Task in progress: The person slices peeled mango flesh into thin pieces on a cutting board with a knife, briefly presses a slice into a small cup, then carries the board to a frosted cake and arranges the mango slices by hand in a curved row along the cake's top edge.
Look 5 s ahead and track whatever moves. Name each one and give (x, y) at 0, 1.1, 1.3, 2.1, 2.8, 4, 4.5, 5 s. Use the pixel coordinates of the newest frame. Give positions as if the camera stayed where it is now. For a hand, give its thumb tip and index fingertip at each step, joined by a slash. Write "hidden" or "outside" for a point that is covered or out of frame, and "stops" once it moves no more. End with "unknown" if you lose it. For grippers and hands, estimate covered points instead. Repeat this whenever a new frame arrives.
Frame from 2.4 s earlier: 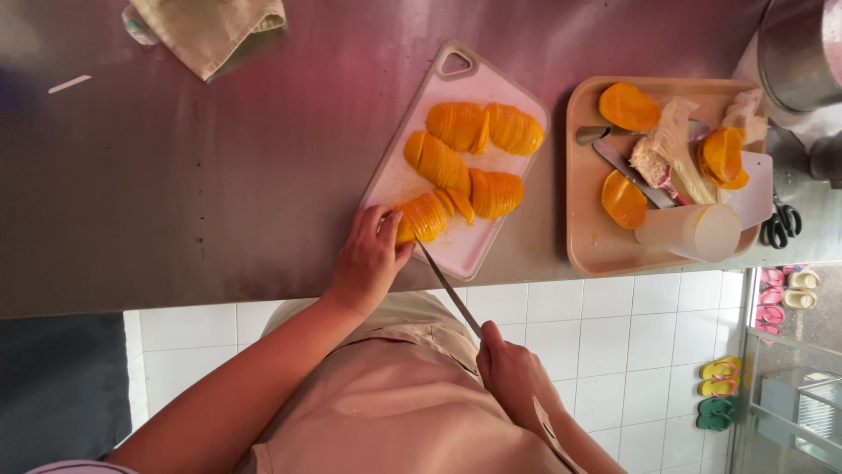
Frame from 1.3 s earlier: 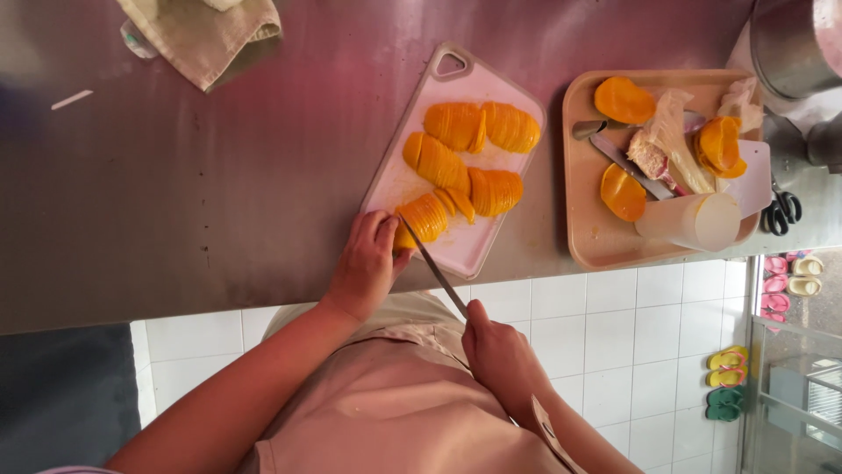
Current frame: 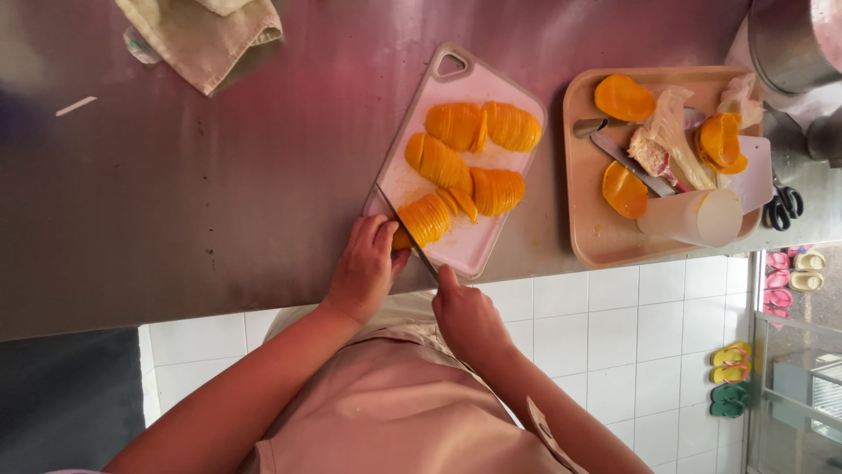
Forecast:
kitchen knife with black handle: (420, 249) (440, 292) (450, 295) (444, 292) (613, 198) (645, 200) stops
white cutting board with gray rim: (455, 163) (455, 163) (455, 163) (455, 163) (455, 163) hidden (605, 173) outside
left hand: (403, 254)/(396, 222) (401, 251)/(393, 224) (400, 254)/(393, 228) (399, 247)/(394, 223) (382, 206)/(367, 184) unknown
right hand: (442, 298)/(450, 288) (465, 334)/(472, 324) (478, 345)/(485, 339) (471, 337)/(477, 331) (598, 234)/(612, 227) unknown

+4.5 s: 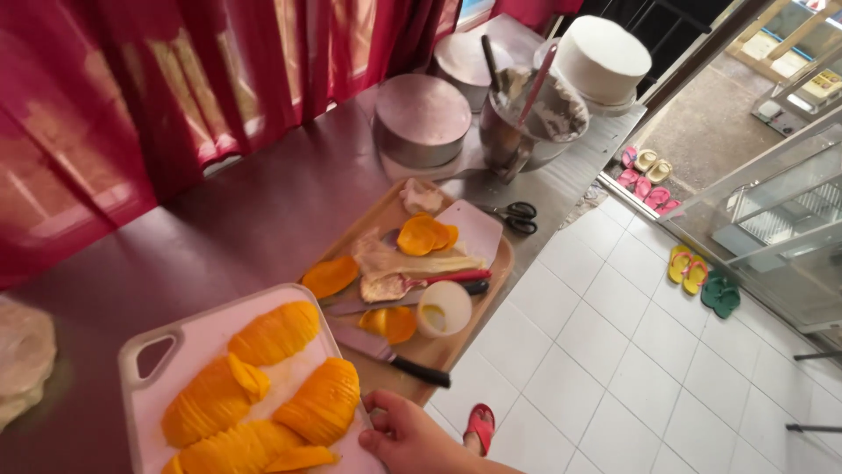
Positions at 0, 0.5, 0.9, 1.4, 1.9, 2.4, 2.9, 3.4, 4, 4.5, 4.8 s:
white cutting board with gray rim: (247, 424) (561, 269) (695, 189) (698, 142) (650, 92) (610, 84) (602, 82) (635, 37) stops
white frosted cake on turntable: (601, 62) (601, 62) (601, 62) (601, 62) (601, 62) (601, 62) (601, 62) (601, 62) (608, 42) (601, 42) (611, 37)
right hand: (363, 434)/(357, 407) (665, 266)/(643, 255) (741, 219)/(723, 214) (744, 170)/(734, 167) (680, 110)/(674, 107) (630, 93)/(623, 94) (622, 90)/(616, 90) (631, 31)/(609, 37) (632, 22)/(599, 35) (614, 28)/(587, 39) (626, 52)/(620, 44)

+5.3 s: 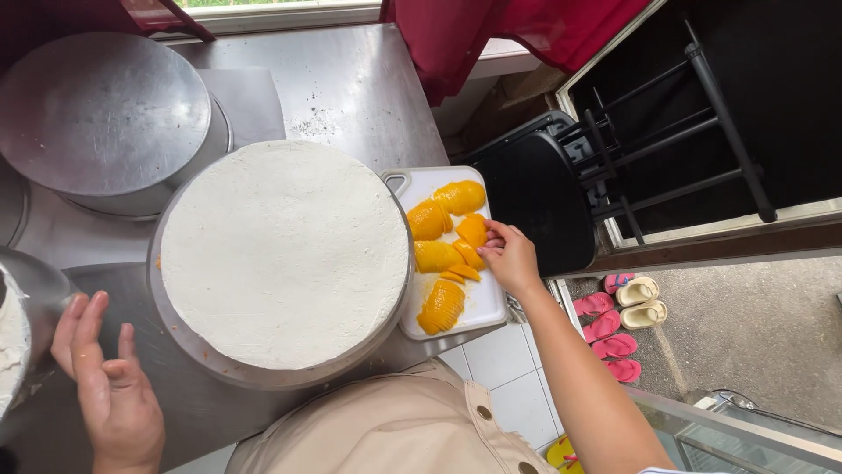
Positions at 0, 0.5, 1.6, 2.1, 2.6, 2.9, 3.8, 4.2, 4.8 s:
thin mango slice: hidden (473, 236) (479, 233) (244, 165) (237, 165) (235, 165) (241, 157) stops
left hand: (106, 357)/(102, 298) (115, 371)/(107, 312) (79, 370)/(64, 303) (249, 173)/(237, 144) (239, 166)/(238, 156) (234, 166)/(235, 160) (220, 147)/(219, 128) (218, 161)/(216, 140) (221, 158)/(217, 139)
right hand: (480, 252)/(485, 224) (468, 245)/(482, 236) (474, 231)/(482, 217) (274, 163)/(262, 146) (266, 161)/(256, 148) (261, 167)/(254, 150) (471, 264)/(477, 248) (468, 264)/(481, 253) (488, 258)/(495, 252)

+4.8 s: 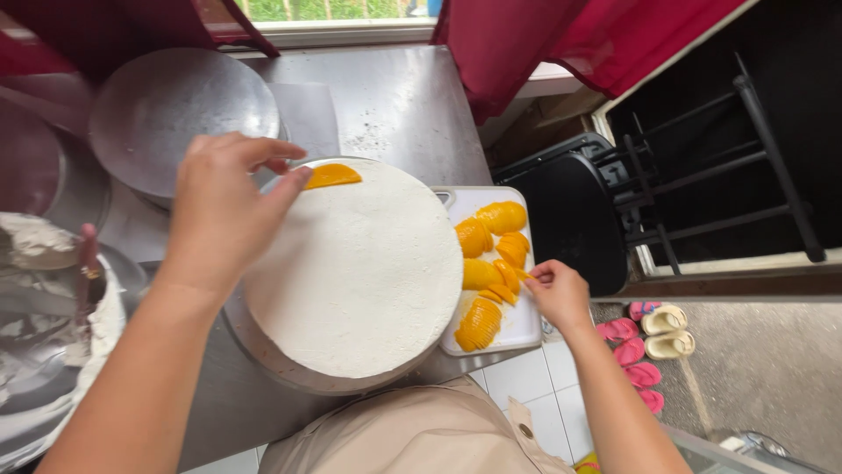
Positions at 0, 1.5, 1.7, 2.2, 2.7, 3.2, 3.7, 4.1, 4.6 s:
thin mango slice: (522, 274) (355, 178) (356, 179) (359, 178) (338, 176) stops
thin mango slice: hidden hidden hidden hidden hidden (511, 250) (516, 249) (518, 257) (521, 268)
left hand: (304, 175)/(301, 156) (345, 187)/(345, 173) (345, 188)/(345, 177) (341, 183)/(347, 173) (201, 176)/(223, 160) (136, 236)/(201, 200) (137, 264)/(197, 230) (134, 273)/(197, 241) (124, 285)/(187, 246)
right hand: (526, 279)/(533, 273) (375, 174)/(371, 169) (372, 174)/(371, 168) (385, 166)/(384, 158) (531, 260)/(535, 250) (503, 260)/(523, 256) (514, 258)/(524, 251) (518, 264)/(530, 258) (522, 276)/(530, 268)

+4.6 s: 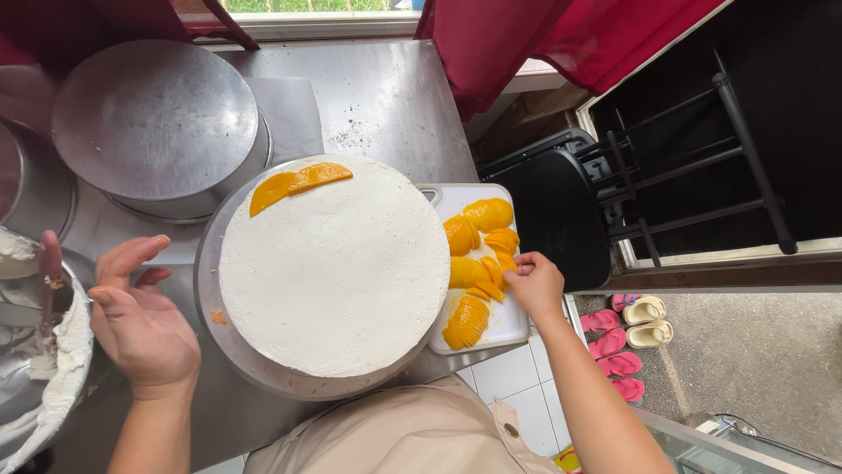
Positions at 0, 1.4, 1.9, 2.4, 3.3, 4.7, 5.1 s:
thin mango slice: (508, 265) (343, 155) (354, 164) (348, 178) (354, 176) (314, 172) (314, 172)
left hand: (90, 297)/(160, 252) (331, 164)/(331, 150) (341, 172)/(337, 160) (325, 184)/(316, 158) (347, 184)/(341, 167) (100, 261)/(174, 223) (107, 282)/(174, 242)
right hand: (509, 273)/(516, 264) (365, 159)/(363, 146) (372, 167)/(375, 158) (373, 172)/(379, 169) (372, 173)/(384, 171) (513, 280)/(515, 271) (507, 282)/(515, 273)

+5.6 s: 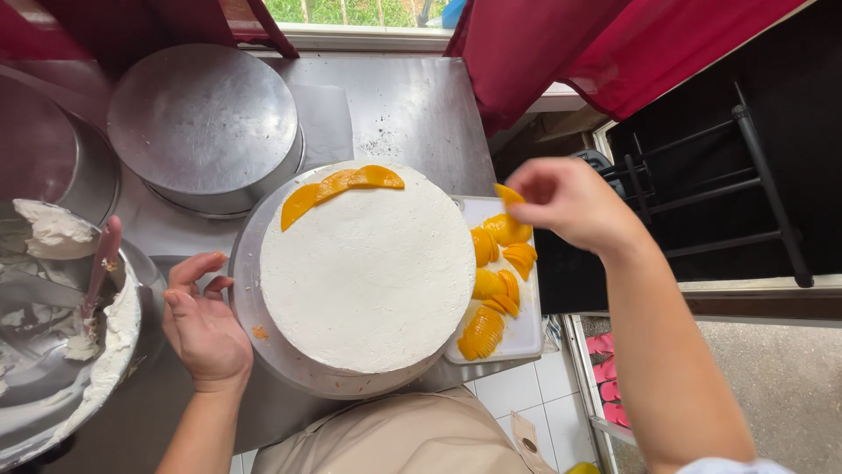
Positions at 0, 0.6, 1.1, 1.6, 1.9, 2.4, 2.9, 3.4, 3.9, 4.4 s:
thin mango slice: (509, 196) (403, 186) (399, 184) (391, 178) stops
thin mango slice: hidden hidden hidden hidden hidden hidden (525, 264) (523, 261) (532, 256) (418, 175)
left hand: (164, 293)/(208, 259) (177, 306)/(215, 276) (179, 309)/(217, 280) (183, 313)/(218, 286) (184, 314)/(218, 287) (182, 317)/(214, 292) (184, 320)/(212, 293) (184, 319)/(213, 295) (182, 327)/(211, 299) (348, 209)/(340, 166)
right hand: (512, 216)/(508, 203) (414, 190)/(397, 175) (398, 176)/(396, 167) (383, 191)/(390, 170) (383, 191)/(390, 168) (434, 154)/(434, 147) (523, 272)/(538, 269) (518, 268)/(530, 268) (543, 264)/(549, 256) (433, 179)/(439, 166)

